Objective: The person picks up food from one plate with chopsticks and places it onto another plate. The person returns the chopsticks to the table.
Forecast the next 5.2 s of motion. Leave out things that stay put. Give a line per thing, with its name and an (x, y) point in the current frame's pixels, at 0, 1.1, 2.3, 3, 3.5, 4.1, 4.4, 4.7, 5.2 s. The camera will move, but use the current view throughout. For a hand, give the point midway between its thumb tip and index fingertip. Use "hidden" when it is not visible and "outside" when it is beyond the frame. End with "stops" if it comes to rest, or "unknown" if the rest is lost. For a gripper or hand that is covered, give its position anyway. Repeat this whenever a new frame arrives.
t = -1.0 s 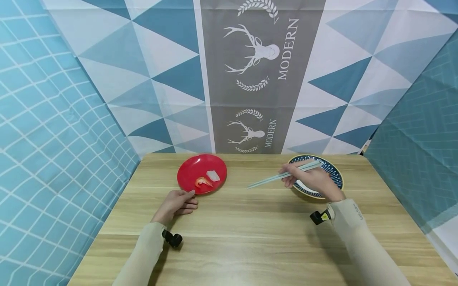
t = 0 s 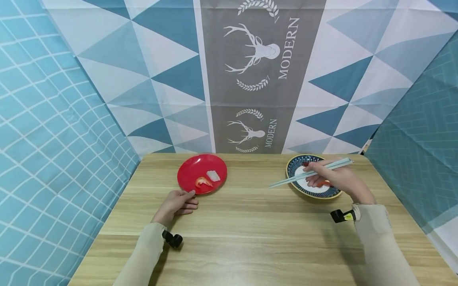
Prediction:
pale blue chopsticks: (311, 173) (346, 175) (375, 178) (379, 179) (378, 181) (374, 182) (372, 181) (369, 179) (368, 181)
right hand: (305, 171) (340, 171) (368, 173) (375, 173) (372, 175) (368, 176) (366, 176) (365, 173) (362, 176)

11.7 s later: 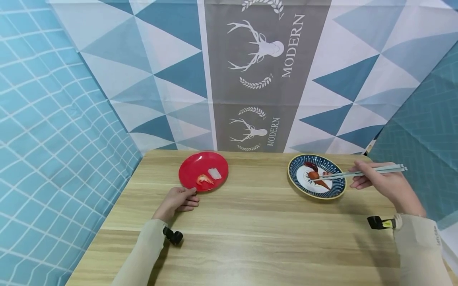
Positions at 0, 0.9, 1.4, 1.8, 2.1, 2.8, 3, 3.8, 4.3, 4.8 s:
pale blue chopsticks: (361, 173) (356, 171) (348, 171) (342, 169) (339, 169) (335, 169) (335, 169) (326, 166) (321, 165) (319, 165)
brown chicken wing: (317, 179) (314, 180) (308, 179) (304, 179) (301, 178) (298, 180) (297, 179) (290, 177) (283, 174) (281, 171)
right hand: (351, 168) (347, 166) (341, 166) (336, 164) (332, 164) (327, 165) (327, 164) (316, 163) (310, 162) (309, 162)

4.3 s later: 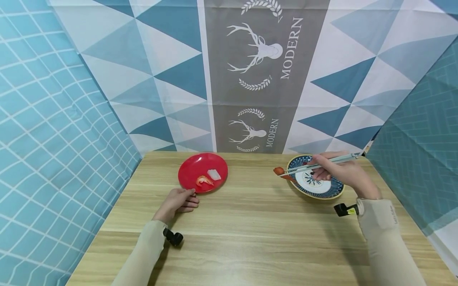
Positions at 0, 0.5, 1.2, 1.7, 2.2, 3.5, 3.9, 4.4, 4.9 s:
pale blue chopsticks: (320, 165) (318, 165) (308, 165) (303, 164) (300, 162) (287, 159) (285, 158) (283, 156) (279, 156)
brown chicken wing: (283, 174) (281, 171) (273, 171) (269, 171) (267, 169) (256, 165) (254, 164) (251, 163) (249, 163)
right hand: (309, 162) (308, 162) (298, 162) (293, 161) (290, 160) (278, 158) (276, 157) (273, 155) (270, 155)

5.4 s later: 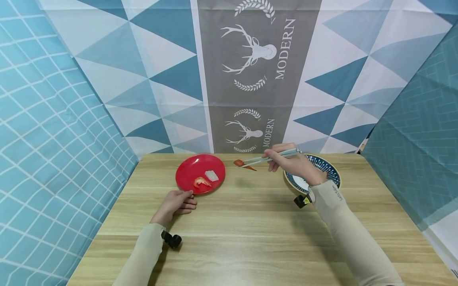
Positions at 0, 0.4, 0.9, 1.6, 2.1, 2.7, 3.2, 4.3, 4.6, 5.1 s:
pale blue chopsticks: (270, 158) (268, 159) (265, 162) (259, 164) (257, 165) (253, 166) (250, 166) (244, 168) stops
brown chicken wing: (243, 165) (241, 166) (237, 169) (234, 172) (232, 172) (230, 174) (229, 174) (226, 173) stops
right hand: (261, 158) (259, 159) (254, 162) (249, 165) (246, 165) (242, 168) (239, 169) (234, 171) stops

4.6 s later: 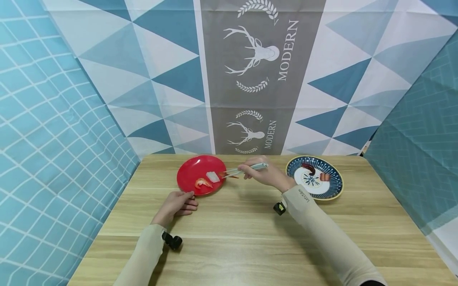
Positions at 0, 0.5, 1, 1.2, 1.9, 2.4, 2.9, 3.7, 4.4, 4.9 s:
pale blue chopsticks: (245, 169) (245, 169) (242, 168) (241, 168) (239, 167) (237, 167) (235, 166) (234, 166) (244, 166) (249, 169)
brown chicken wing: (226, 175) (226, 174) (224, 172) (223, 171) (222, 169) (221, 168) (220, 167) (216, 168) stops
right hand: (235, 172) (235, 172) (233, 171) (233, 171) (230, 169) (227, 169) (226, 169) (224, 169) (235, 165) (241, 168)

